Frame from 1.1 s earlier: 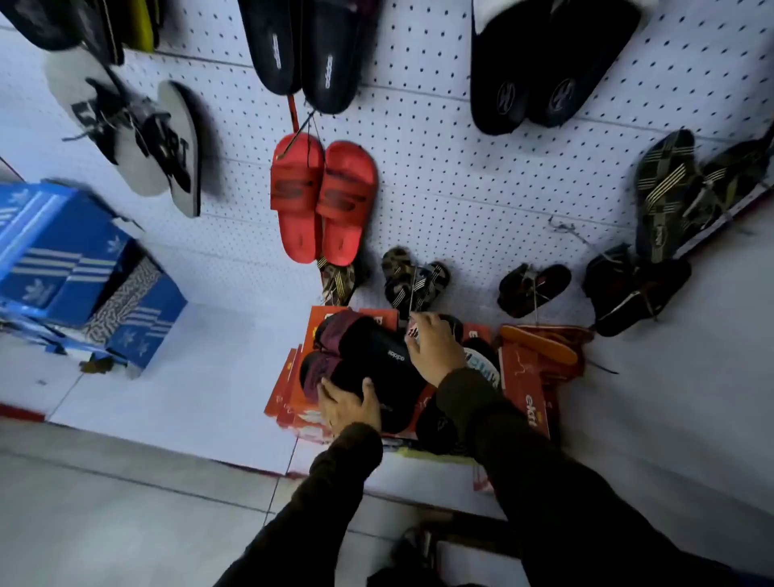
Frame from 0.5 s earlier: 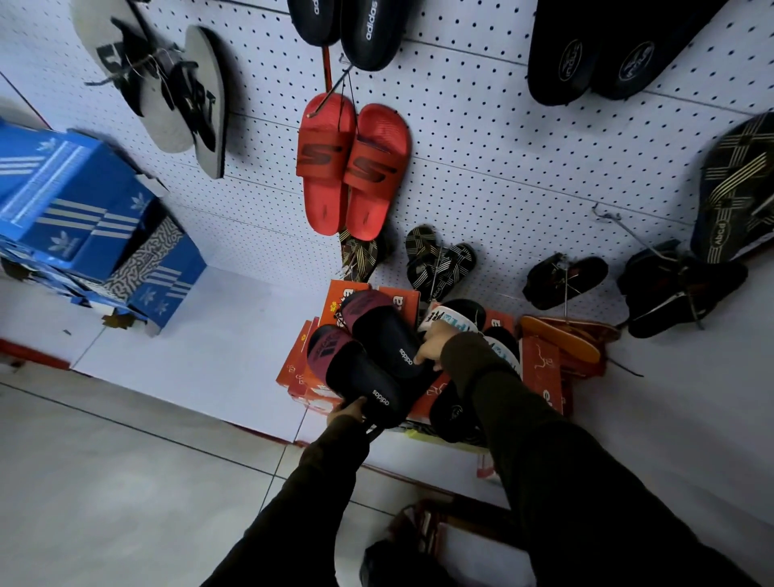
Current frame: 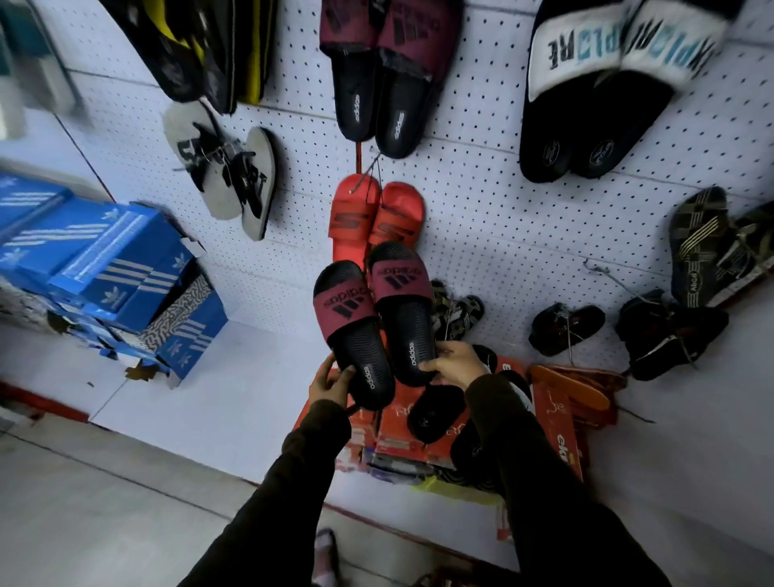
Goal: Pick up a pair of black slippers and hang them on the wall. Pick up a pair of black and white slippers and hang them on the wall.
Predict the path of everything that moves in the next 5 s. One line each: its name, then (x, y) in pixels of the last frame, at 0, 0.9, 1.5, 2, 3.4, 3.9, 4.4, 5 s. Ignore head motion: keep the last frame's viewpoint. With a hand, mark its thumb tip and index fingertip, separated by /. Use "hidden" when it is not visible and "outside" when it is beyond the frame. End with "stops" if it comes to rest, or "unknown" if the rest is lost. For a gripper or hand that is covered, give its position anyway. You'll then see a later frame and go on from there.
black Adidas slippers with maroon straps: (375, 321) outside (365, 70) (369, 60) stops
black and white Explore slippers: (463, 409) (463, 409) (463, 409) (463, 409) (507, 349) (590, 215) (713, 20) (641, 90)
left hand: (353, 369)/(340, 354) (281, 72)/(260, 39) (309, 119)/(302, 102) (360, 257)/(359, 257) (451, 373)/(445, 367) (497, 263)/(483, 245) (564, 108)/(544, 92) (549, 134)/(522, 121)
right hand: (420, 371)/(424, 353) (402, 123)/(419, 95) (392, 169)/(409, 154) (441, 278)/(443, 272) (511, 407)/(525, 388) (590, 301)/(614, 276) (708, 159)/(743, 123) (673, 164)/(719, 136)

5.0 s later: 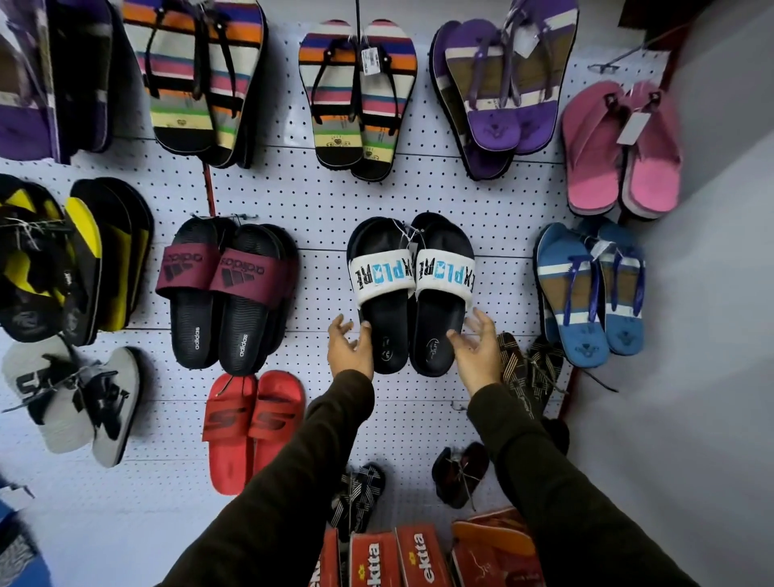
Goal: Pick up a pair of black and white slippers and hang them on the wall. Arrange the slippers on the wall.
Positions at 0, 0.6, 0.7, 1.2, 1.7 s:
left hand: (365, 326)/(348, 317) (399, 298)/(390, 262) (396, 300)/(389, 264) (255, 298)/(248, 263) (206, 311)/(205, 278)
right hand: (451, 333)/(470, 311) (426, 298)/(438, 263) (425, 298)/(437, 265) (298, 300)/(304, 266) (238, 318)/(246, 279)

